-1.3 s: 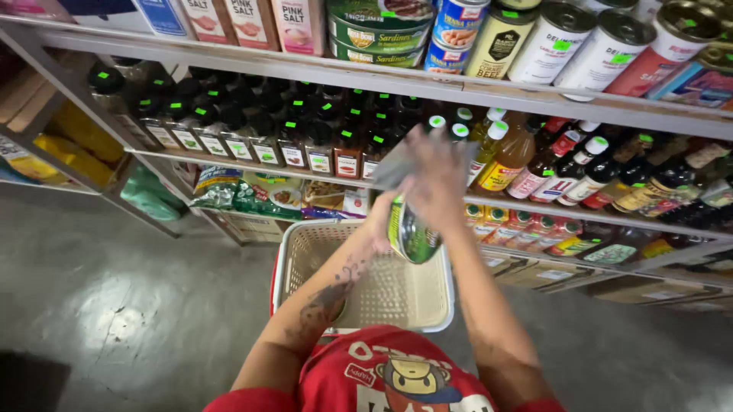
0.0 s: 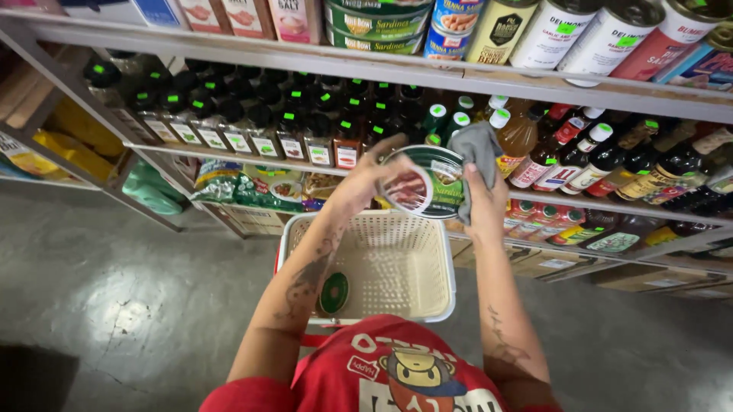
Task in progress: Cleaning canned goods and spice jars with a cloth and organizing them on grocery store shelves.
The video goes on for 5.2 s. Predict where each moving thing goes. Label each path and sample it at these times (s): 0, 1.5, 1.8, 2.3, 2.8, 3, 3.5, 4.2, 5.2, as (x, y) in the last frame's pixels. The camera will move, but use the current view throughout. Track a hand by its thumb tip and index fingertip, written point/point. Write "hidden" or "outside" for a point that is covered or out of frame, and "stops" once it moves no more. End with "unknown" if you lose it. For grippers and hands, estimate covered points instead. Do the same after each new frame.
grey cleaning cloth: (479, 154) (468, 153) (474, 152) (447, 132) (435, 153) (463, 125) (400, 158) (462, 136) (404, 227)
oval green Rose Bowl sardine can: (426, 181) (431, 183) (442, 179) (416, 169) (404, 142) (412, 157) (413, 158) (415, 160) (359, 155)
left hand: (410, 169)/(406, 140) (391, 143)/(396, 146) (425, 203)/(408, 158) (423, 190)/(421, 153) (398, 148)/(393, 138) (411, 153)/(399, 141) (412, 187)/(404, 182) (417, 184)/(400, 153) (325, 137)/(311, 115)
right hand: (467, 160)/(469, 164) (497, 150)/(483, 144) (501, 146)/(487, 147) (452, 151)/(472, 149) (394, 176)/(401, 172) (452, 139)/(456, 146) (386, 166)/(398, 173) (472, 134)/(470, 124) (398, 204)/(407, 161)

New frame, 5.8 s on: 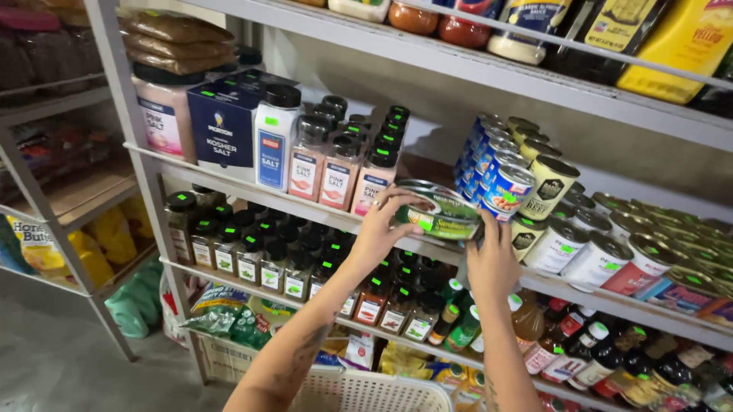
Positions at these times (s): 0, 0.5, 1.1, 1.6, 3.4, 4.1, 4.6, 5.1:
grey cleaning cloth: (467, 261) (463, 247) (459, 239) (460, 249) outside (442, 352) (411, 301) (429, 294)
oval green Rose Bowl sardine can: (435, 211) (438, 192) (444, 183) (447, 185) hidden hidden hidden hidden
oval green Del Monte sardine can: hidden hidden hidden hidden outside (423, 339) (385, 318) (380, 293)
left hand: (427, 230)/(422, 200) (427, 210)/(426, 195) (432, 188)/(439, 188) (432, 191)/(437, 191) outside (415, 376)/(405, 347) (388, 357)/(385, 323) (356, 304)/(379, 310)
right hand: (469, 244)/(478, 213) (456, 228)/(475, 205) (452, 231)/(457, 196) (453, 226)/(460, 200) outside (445, 340)/(440, 343) (399, 321)/(402, 312) (423, 306)/(430, 300)

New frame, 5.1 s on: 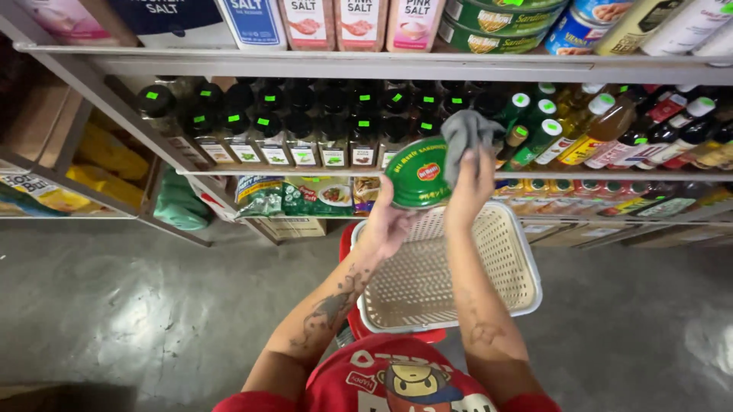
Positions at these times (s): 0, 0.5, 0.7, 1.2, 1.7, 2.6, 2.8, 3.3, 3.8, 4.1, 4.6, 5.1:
grey cleaning cloth: (467, 140) (486, 144) (474, 138) (517, 132) (545, 121) (459, 155) (467, 157) (422, 188) (593, 125) (607, 31) outside (586, 12)
oval green Del Monte sardine can: (421, 173) (457, 187) (450, 178) (477, 167) (477, 159) (417, 176) (422, 174) (426, 163) (525, 126) outside outside outside
left hand: (382, 175)/(408, 171) (419, 175)/(417, 168) (437, 148)/(432, 151) (439, 141)/(441, 141) (437, 155)/(451, 165) (437, 140)/(423, 145) (433, 143)/(421, 140) (449, 133)/(438, 119) (510, 180)/(503, 105) (550, 25)/outside outside outside
right hand: (462, 156)/(469, 146) (484, 148)/(495, 138) (480, 142)/(489, 134) (515, 130)/(520, 135) (528, 158)/(535, 141) (438, 182)/(455, 153) (450, 180)/(469, 152) (410, 205)/(440, 167) (575, 121)/(596, 118) outside outside (591, 23)/outside

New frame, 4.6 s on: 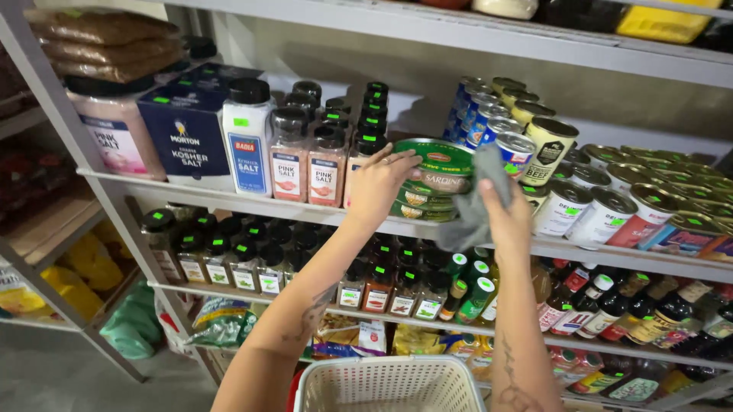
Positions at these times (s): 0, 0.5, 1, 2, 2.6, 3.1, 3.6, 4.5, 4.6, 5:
grey cleaning cloth: (475, 206) (463, 216) (452, 215) (381, 217) (424, 364) hidden hidden (357, 195) (359, 195) (371, 225)
oval green Del Monte sardine can: (433, 164) (441, 153) (436, 152) (406, 132) stops
pink salt jar with black lid: (360, 166) (360, 166) (360, 166) (364, 180) (406, 317) outside outside outside outside outside
pink salt jar with black lid: (372, 124) (372, 124) (372, 124) (372, 124) hidden hidden hidden (360, 129) (361, 129) (365, 144)
left hand: (420, 171)/(423, 162) (425, 161)/(423, 153) (419, 158)/(422, 153) (359, 185)/(368, 162) (395, 327)/(409, 320) outside outside (351, 116)/(356, 113) (353, 117)/(359, 116) (359, 136)/(364, 115)
right hand: (474, 179)/(498, 174) (469, 222)/(468, 179) (455, 216)/(458, 163) (367, 193)/(387, 153) (415, 328)/(426, 298) outside outside (353, 163)/(361, 121) (354, 166)/(364, 125) (370, 194)/(376, 165)

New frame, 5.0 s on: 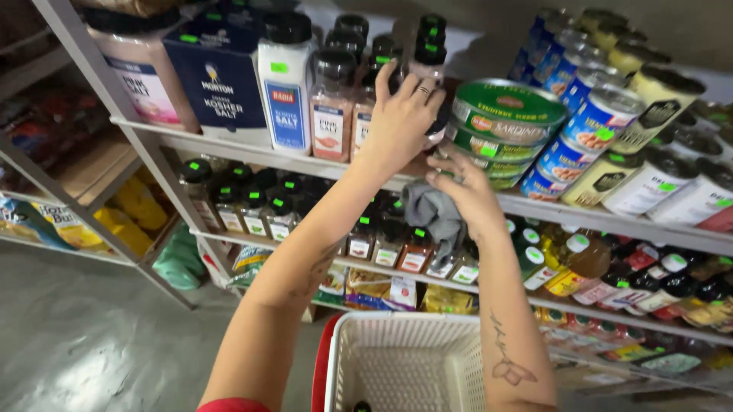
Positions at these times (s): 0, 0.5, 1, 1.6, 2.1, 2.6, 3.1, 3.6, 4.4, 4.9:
grey cleaning cloth: (433, 212) (446, 351) (400, 403) (383, 410) (391, 364) (469, 40) (465, 68) (449, 190) (426, 370) outside
pink salt jar with black lid: (433, 120) (444, 290) (386, 354) (372, 368) hidden hidden hidden hidden hidden (359, 363)
pink salt jar with black lid: (428, 57) hidden hidden hidden hidden hidden (421, 74) (434, 26) (406, 318) (397, 392)
left hand: (426, 111)/(436, 86) (440, 307)/(446, 244) (382, 366)/(386, 338) (369, 369)/(370, 358) (377, 357)/(386, 339) (424, 67)/(437, 54) (415, 60)/(416, 43) (423, 34)/(433, 24) (414, 349)/(409, 337) outside/(399, 401)
right hand: (436, 179)/(443, 144) (426, 316)/(465, 252) (384, 373)/(395, 339) (372, 382)/(375, 362) (386, 352)/(386, 340) (463, 85)/(468, 85) (436, 69)/(439, 40) (445, 35)/(463, 6) (421, 353)/(426, 314) (408, 392)/(414, 380)

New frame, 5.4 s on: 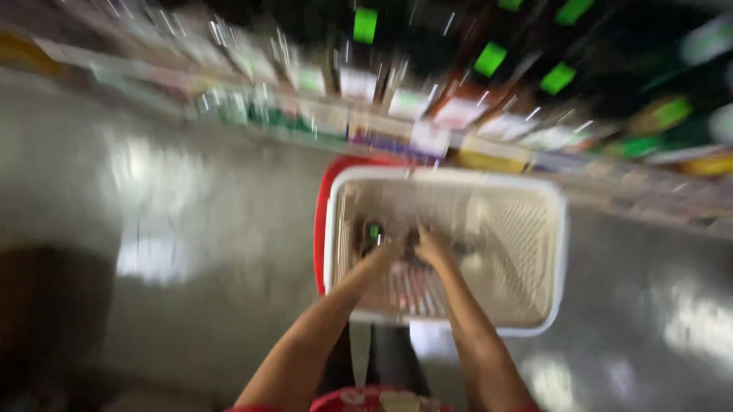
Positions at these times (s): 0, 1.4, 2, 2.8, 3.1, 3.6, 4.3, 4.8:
pink salt jar with black lid: hidden outside outside (662, 184) (412, 235) (404, 261) hidden hidden
right hand: (415, 246)/(418, 221) outside unknown

